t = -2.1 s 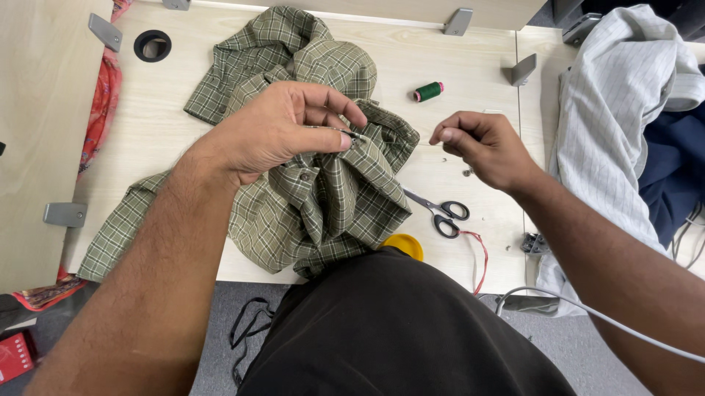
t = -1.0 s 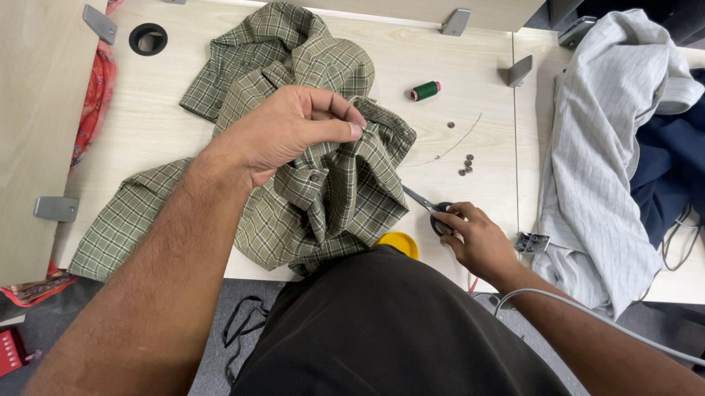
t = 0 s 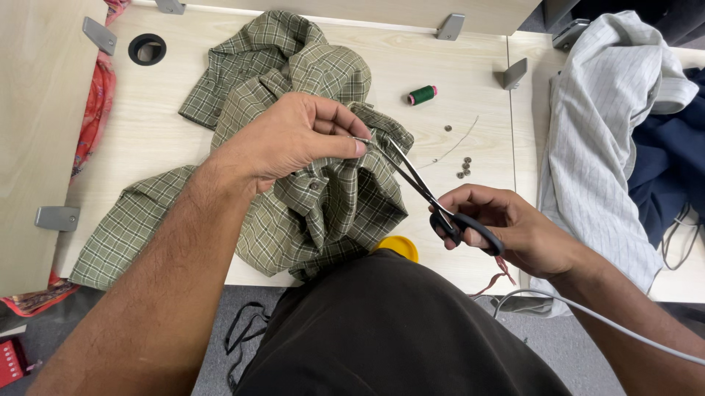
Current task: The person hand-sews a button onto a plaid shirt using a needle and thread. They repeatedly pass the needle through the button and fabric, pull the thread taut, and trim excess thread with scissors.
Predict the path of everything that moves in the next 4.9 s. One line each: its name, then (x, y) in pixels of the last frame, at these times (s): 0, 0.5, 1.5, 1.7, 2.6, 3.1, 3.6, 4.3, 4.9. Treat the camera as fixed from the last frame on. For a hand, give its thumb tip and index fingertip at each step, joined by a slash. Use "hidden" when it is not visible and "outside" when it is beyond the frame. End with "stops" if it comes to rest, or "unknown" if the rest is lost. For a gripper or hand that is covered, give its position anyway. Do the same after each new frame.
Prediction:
black-handled scissors: (436, 206) (440, 208) (442, 192) (441, 194) (441, 183) (441, 183) (443, 181) (452, 210) (437, 221)
left hand: (361, 152)/(366, 140) (362, 154)/(366, 145) (361, 157)/(369, 145) (362, 159)/(367, 149) (359, 154)/(367, 146) (359, 153)/(369, 144) (361, 153)/(371, 141) (353, 147)/(363, 133) (360, 145)/(377, 122)
right hand: (467, 237)/(440, 214) (458, 238)/(440, 210) (473, 218)/(450, 194) (473, 218)/(448, 194) (465, 214)/(446, 179) (462, 217)/(446, 178) (465, 209)/(450, 178) (459, 231)/(460, 204) (389, 165)/(379, 145)

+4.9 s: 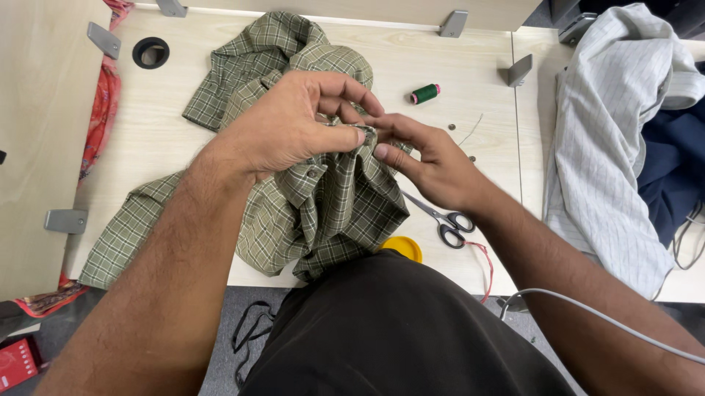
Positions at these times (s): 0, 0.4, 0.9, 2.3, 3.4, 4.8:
green plaid shirt: (297, 181) (281, 175) (270, 147) (284, 146) stops
needle with green thread: (465, 139) (397, 141) (475, 117) (493, 88) (471, 115) (457, 118)
left hand: (356, 139)/(374, 115) (343, 142)/(361, 115) (369, 160)/(375, 146) (469, 98)/(476, 107) (454, 123)/(449, 119) (434, 109)/(443, 123)
right hand: (386, 159)/(377, 139) (409, 135)/(401, 146) (490, 104)/(483, 109) (519, 81)/(515, 78) (486, 118)/(480, 120) (473, 131)/(469, 132)

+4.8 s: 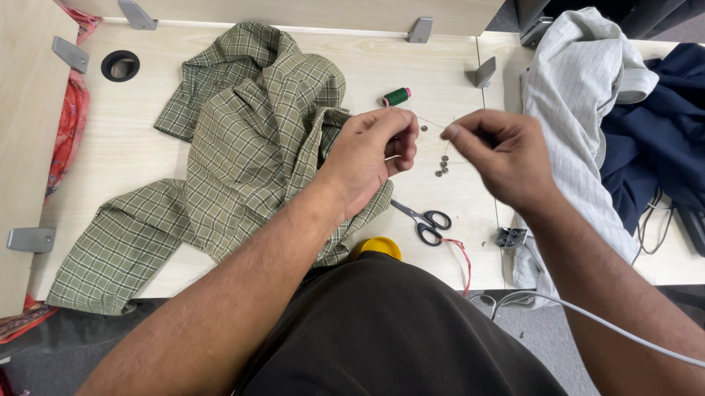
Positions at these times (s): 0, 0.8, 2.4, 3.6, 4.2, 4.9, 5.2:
green plaid shirt: (259, 156) (259, 156) (259, 156) (267, 152) (268, 151) (245, 147) (189, 137)
needle with green thread: (432, 123) (423, 146) (434, 97) (496, 155) (386, 180) (390, 140) (415, 92)
left hand: (409, 116)/(418, 128) (418, 150)/(407, 150) (141, 41)/(122, 40) (368, 190)/(366, 172) (374, 181)/(380, 172) (379, 143)/(381, 129) (389, 106)/(385, 100)
right hand: (447, 135)/(444, 136) (429, 148)/(427, 150) (524, 116)/(513, 123) (606, 85)/(598, 75) (385, 182)/(386, 182) (392, 143)/(393, 144) (418, 100)/(418, 103)

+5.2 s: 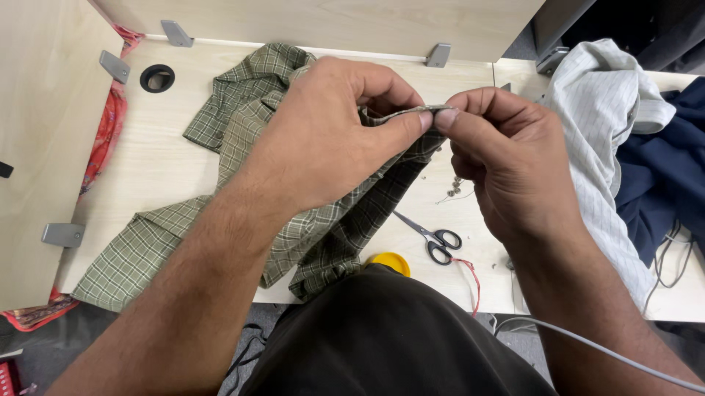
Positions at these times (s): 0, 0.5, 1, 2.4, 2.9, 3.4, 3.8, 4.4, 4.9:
green plaid shirt: (245, 148) (258, 158) (248, 148) (253, 152) (255, 152) (250, 155) stops
needle with green thread: (438, 114) (412, 155) (387, 146) (392, 148) (390, 146) (387, 143) (395, 141) (394, 146) (392, 148)
left hand: (414, 127)/(410, 120) (372, 151)/(375, 155) (367, 151)/(370, 155) (380, 151)/(384, 154) (378, 156)/(379, 156) (376, 154)/(377, 144) (377, 151)/(377, 140) (376, 152)/(378, 141) (376, 158)/(380, 147)
right hand: (441, 122)/(441, 125) (407, 142)/(396, 140) (390, 154)/(382, 151) (398, 152)/(397, 149) (401, 145)/(396, 146) (391, 149)/(391, 141) (405, 141)/(403, 134) (396, 148)/(389, 148) (395, 149)/(387, 149)

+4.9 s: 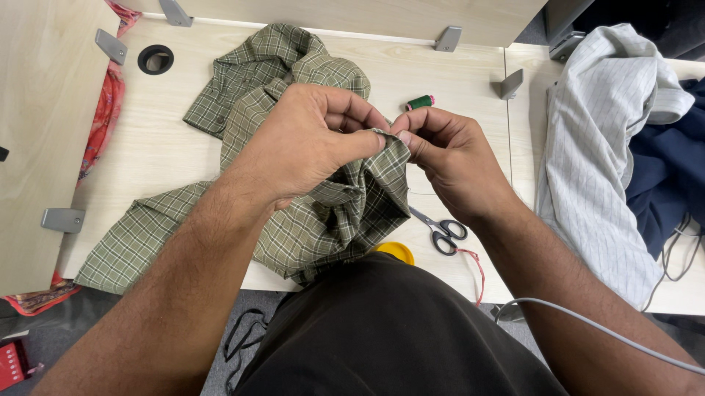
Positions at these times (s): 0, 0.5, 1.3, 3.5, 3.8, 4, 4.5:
green plaid shirt: (245, 134) (244, 135) (244, 135) (255, 146) (257, 145) (260, 151) (263, 153)
needle with green thread: (397, 133) (399, 137) (396, 136) hidden hidden (418, 144) (393, 139)
left hand: (381, 143)/(385, 131) (385, 144)/(391, 132) (383, 143)/(390, 131) (355, 135)/(355, 121) (361, 135)/(362, 120) (370, 135)/(372, 120) (372, 133)/(375, 119)

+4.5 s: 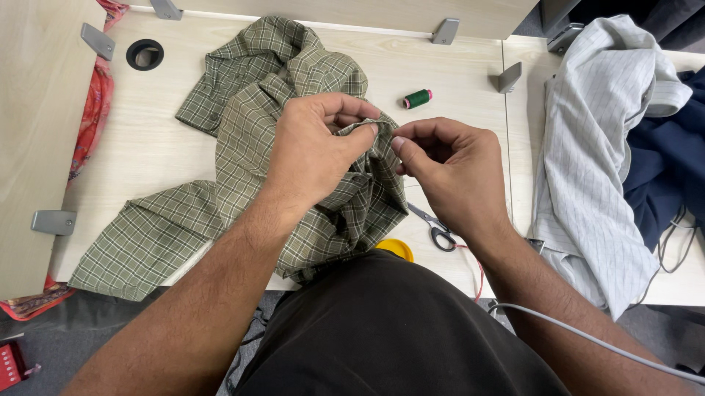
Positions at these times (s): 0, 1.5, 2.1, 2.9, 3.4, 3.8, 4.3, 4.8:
needle with green thread: (392, 136) (386, 143) (392, 122) (495, 104) (528, 132) (504, 141) (394, 149) (398, 132)
left hand: (372, 130)/(374, 116) (379, 139)/(383, 122) (385, 146)/(392, 128) (378, 146)/(383, 133) (373, 145)/(378, 134) (380, 149)/(384, 139) stops
right hand: (397, 146)/(394, 139) (397, 145)/(403, 143) (407, 116)/(396, 121) (649, 50)/(647, 50) (690, 110)/(689, 110) (585, 72)/(584, 72) (400, 161)/(399, 150) (409, 133)/(404, 128)

